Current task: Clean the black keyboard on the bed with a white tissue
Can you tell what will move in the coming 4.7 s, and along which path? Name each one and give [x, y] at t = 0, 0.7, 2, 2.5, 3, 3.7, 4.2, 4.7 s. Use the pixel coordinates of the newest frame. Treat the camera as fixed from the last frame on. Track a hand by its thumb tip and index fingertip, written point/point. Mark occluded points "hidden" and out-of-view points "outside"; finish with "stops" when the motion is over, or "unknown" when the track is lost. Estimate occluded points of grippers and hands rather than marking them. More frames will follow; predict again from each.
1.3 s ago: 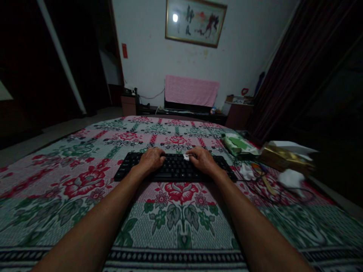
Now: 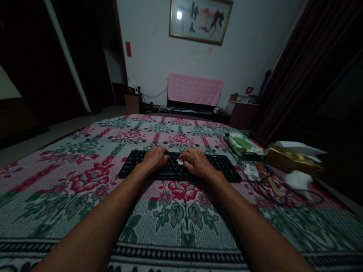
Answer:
small crumpled white tissue: [180, 162] [187, 164] [197, 157] [198, 158] [195, 162] [185, 168] [181, 169] [179, 174]
right hand: [185, 161]/[179, 159] [192, 163]/[186, 163] [200, 156]/[196, 155] [201, 157]/[198, 157] [199, 160]/[195, 160] [189, 166]/[184, 166] [185, 168]/[180, 168] [184, 172]/[180, 172]

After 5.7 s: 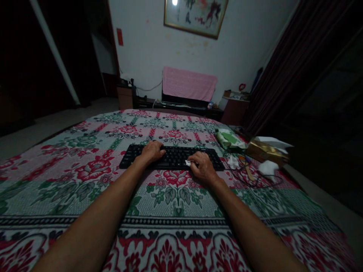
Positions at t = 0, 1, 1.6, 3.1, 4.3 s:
small crumpled white tissue: [188, 162] [191, 161] [184, 163] [183, 165] [208, 153]
left hand: [164, 150]/[163, 147] [178, 153]/[178, 152] [178, 153]/[178, 152] [177, 153]/[178, 152] [177, 151]/[172, 146]
right hand: [193, 163]/[188, 161] [194, 163]/[191, 160] [188, 164]/[184, 161] [187, 165]/[184, 163] [211, 153]/[208, 151]

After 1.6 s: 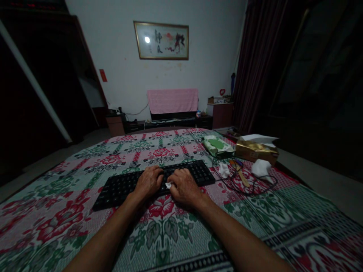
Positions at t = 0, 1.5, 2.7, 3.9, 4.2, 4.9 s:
small crumpled white tissue: [168, 185] [167, 188] [194, 166] [177, 175] [175, 174] [176, 172]
left hand: [162, 175]/[163, 172] [162, 175]/[163, 172] [161, 172]/[157, 167] [160, 173]/[159, 171] [160, 174]/[159, 170] [159, 174]/[159, 174]
right hand: [173, 185]/[169, 183] [171, 187]/[168, 185] [198, 165]/[194, 164] [180, 175]/[177, 173] [179, 174]/[175, 172] [178, 170]/[175, 170]

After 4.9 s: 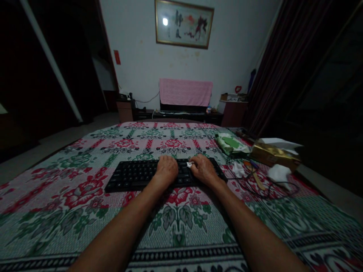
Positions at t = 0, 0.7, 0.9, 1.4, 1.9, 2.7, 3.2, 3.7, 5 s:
small crumpled white tissue: [189, 165] [191, 162] [191, 159] [194, 158] [174, 144] [201, 143] [199, 143] [200, 143] [205, 147]
left hand: [174, 164]/[172, 164] [181, 157]/[180, 153] [182, 154]/[181, 149] unknown
right hand: [192, 163]/[189, 163] [195, 160]/[191, 158] [195, 160]/[191, 159] [196, 157]/[193, 156] [178, 144]/[175, 143] [199, 144]/[198, 141] [199, 143]/[198, 141] [201, 143]/[200, 141] [207, 148]/[204, 145]

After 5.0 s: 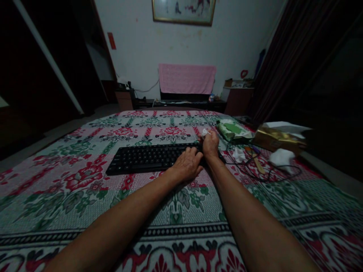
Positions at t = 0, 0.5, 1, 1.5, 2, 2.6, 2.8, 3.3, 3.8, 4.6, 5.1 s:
small crumpled white tissue: [205, 132] [203, 132] [205, 132] [197, 133] [190, 134] [177, 141] [179, 139] [178, 141] [178, 141] [194, 140] [203, 139]
left hand: [202, 168]/[201, 159] [191, 160]/[200, 157] [187, 149]/[190, 148] [170, 137]/[174, 137] [136, 147]/[138, 142] [116, 151]/[122, 155] [115, 152]/[120, 157] [101, 144]/[109, 144] [117, 148]/[118, 145] [111, 148]/[116, 145] [128, 145]/[127, 146]

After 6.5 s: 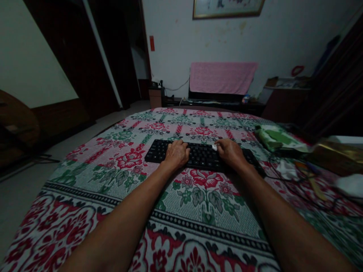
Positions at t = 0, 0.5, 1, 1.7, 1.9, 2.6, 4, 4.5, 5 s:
small crumpled white tissue: [215, 147] [217, 149] [209, 145] [210, 147] [223, 146] [233, 143] [222, 157] [223, 162] [228, 158]
left hand: [189, 149]/[187, 149] [200, 150]/[198, 148] [200, 150]/[198, 147] [201, 151]/[200, 146] [201, 151]/[202, 146] [200, 151]/[202, 147] [200, 151]/[202, 147] [212, 162]/[207, 146] [206, 166]/[204, 148]
right hand: [217, 146]/[214, 145] [221, 147]/[217, 147] [215, 145]/[211, 143] [214, 147]/[209, 144] [227, 145]/[222, 143] [237, 144]/[232, 142] [226, 157]/[221, 155] [227, 161]/[221, 160] [233, 157]/[227, 157]

